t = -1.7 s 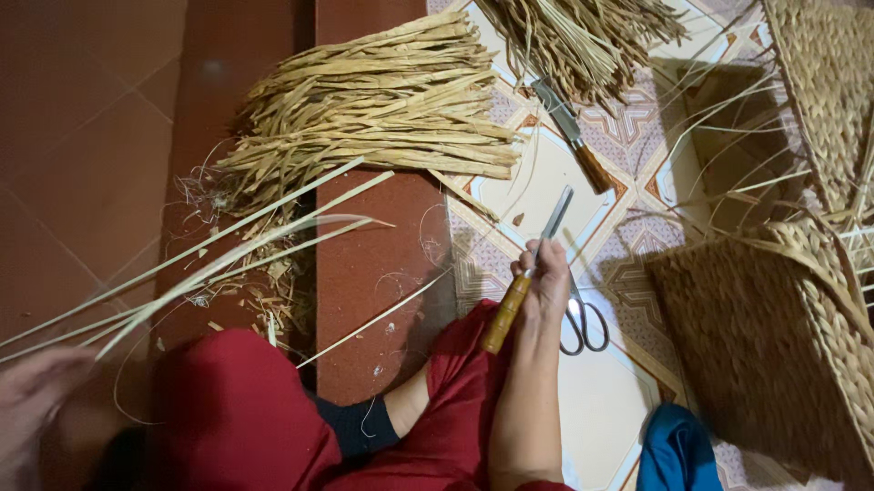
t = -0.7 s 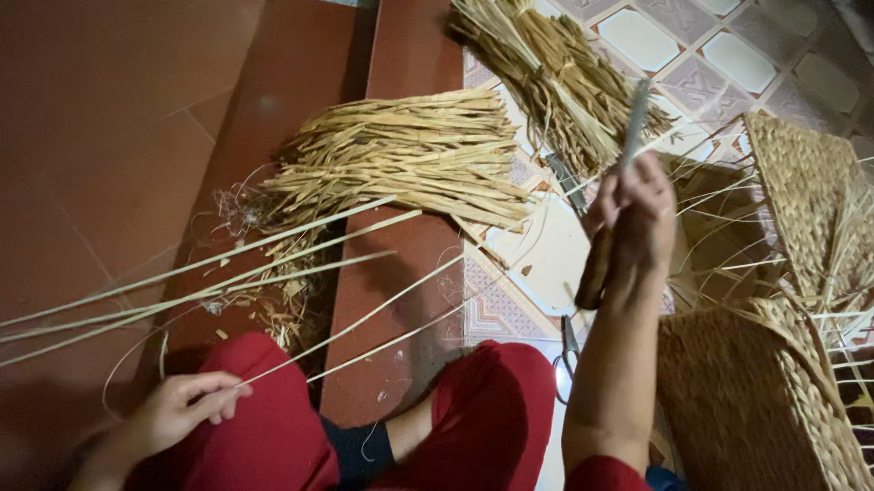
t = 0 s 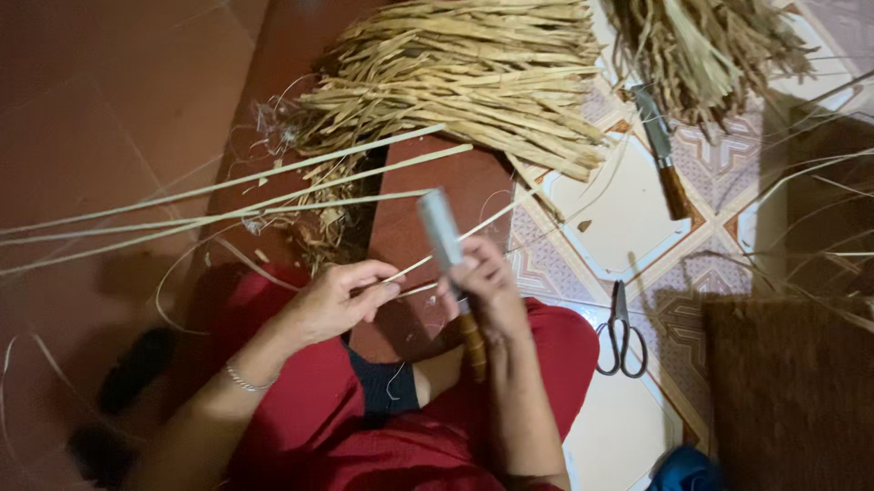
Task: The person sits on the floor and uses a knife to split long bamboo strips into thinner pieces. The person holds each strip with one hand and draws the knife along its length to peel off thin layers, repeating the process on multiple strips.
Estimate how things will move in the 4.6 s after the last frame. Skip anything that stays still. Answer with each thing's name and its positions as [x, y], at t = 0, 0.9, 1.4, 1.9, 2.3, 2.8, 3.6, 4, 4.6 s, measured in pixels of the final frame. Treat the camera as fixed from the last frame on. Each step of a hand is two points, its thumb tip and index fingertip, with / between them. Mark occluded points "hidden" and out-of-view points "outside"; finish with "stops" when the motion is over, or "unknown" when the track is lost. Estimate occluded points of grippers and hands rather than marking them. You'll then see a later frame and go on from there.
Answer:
wooden-handled square-tipped knife: [455, 284] [409, 324] [431, 309] [461, 295] [457, 293] [423, 311] [445, 300] [454, 292] [448, 307]
long thin bamboo strip: [403, 273] [369, 299] [359, 310] [312, 325] [281, 322] [391, 298] [345, 317] [328, 321] [292, 313]
left hand: [390, 290]/[397, 284] [370, 305]/[372, 310] [345, 319]/[352, 320] [291, 333]/[302, 338] [262, 327]/[274, 326] [385, 297]/[390, 294] [335, 324]/[340, 328] [311, 333]/[319, 336] [269, 329]/[280, 326]
right hand: [454, 266]/[452, 250] [406, 308]/[401, 293] [430, 292]/[428, 279] [462, 277]/[463, 267] [457, 273]/[463, 264] [421, 293]/[424, 284] [444, 281]/[447, 272] [458, 272]/[460, 263] [445, 282]/[440, 265]

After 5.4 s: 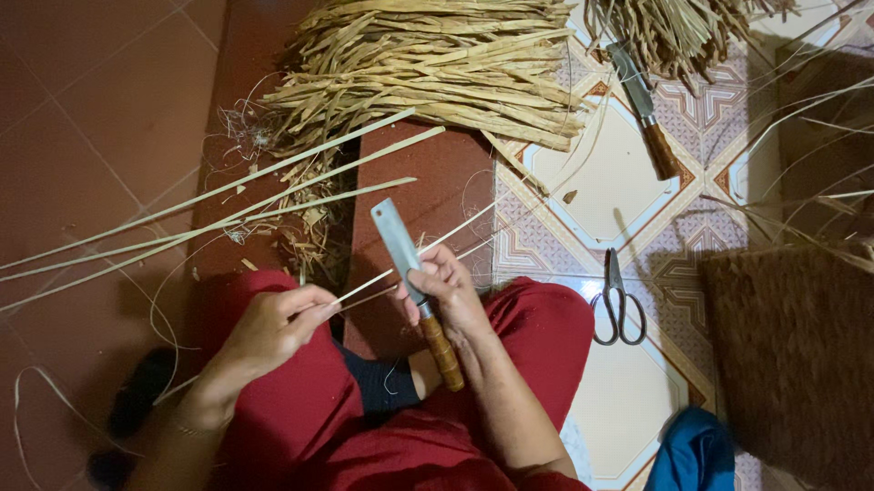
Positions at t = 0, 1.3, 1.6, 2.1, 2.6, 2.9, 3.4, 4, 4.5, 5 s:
wooden-handled square-tipped knife: [419, 295] [448, 275] [406, 298] [429, 289] [466, 274] [452, 277] [427, 288] [516, 257] [522, 228] [531, 222]
long thin bamboo strip: [339, 299] [232, 320] [238, 353] [318, 299] [254, 315] [236, 313] [228, 344] [227, 282] outside outside
left hand: [329, 310]/[337, 311] [207, 336]/[207, 304] [359, 290]/[361, 270] [314, 301]/[315, 303] [243, 320]/[248, 320] [264, 313]/[269, 301] [336, 292]/[339, 288] [217, 291]/[222, 282] outside [74, 401]/[70, 392]
right hand: [413, 274]/[413, 264] [447, 251]/[452, 242] [405, 273]/[411, 265] [431, 264]/[434, 256] [468, 248]/[471, 240] [450, 254]/[456, 245] [426, 268]/[431, 261] [522, 218]/[522, 222] [523, 186]/[516, 187] [529, 178]/[523, 180]

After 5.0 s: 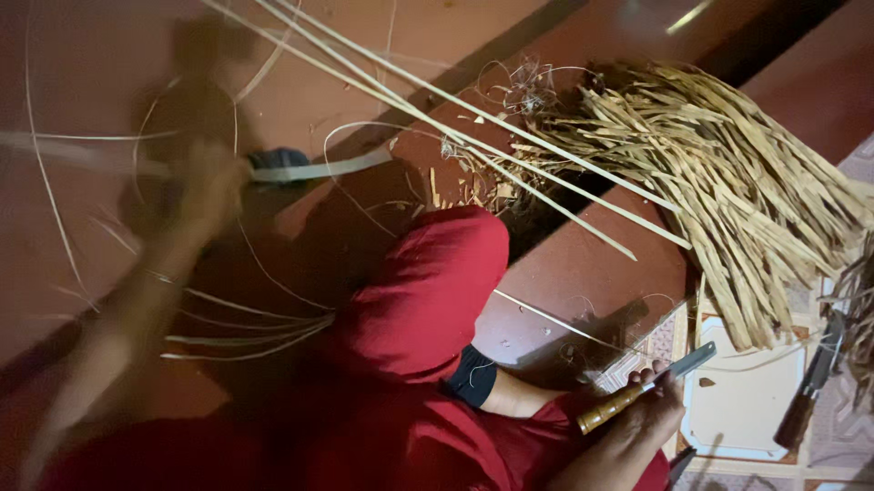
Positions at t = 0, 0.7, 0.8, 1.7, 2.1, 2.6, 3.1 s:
wooden-handled square-tipped knife: [646, 386] [656, 383] [656, 383] [630, 403] [610, 409] [602, 397] [583, 384]
long thin bamboo strip: [157, 169] [179, 286] [179, 286] hidden hidden hidden hidden
thin bamboo strip: [560, 322] [560, 322] [560, 322] [560, 322] [551, 353] [650, 323] [637, 373]
left hand: [248, 167]/[252, 158] [273, 296]/[288, 272] [292, 288]/[307, 265] [395, 202]/[400, 197] [472, 322]/[481, 305] [562, 280]/[563, 278] [583, 333]/[585, 327]
right hand: [683, 359]/[674, 354] [680, 351]/[670, 349] [680, 350]/[669, 348] [665, 378]/[655, 367] [648, 389]/[651, 383] [635, 385]/[640, 368] [601, 378]/[613, 360]

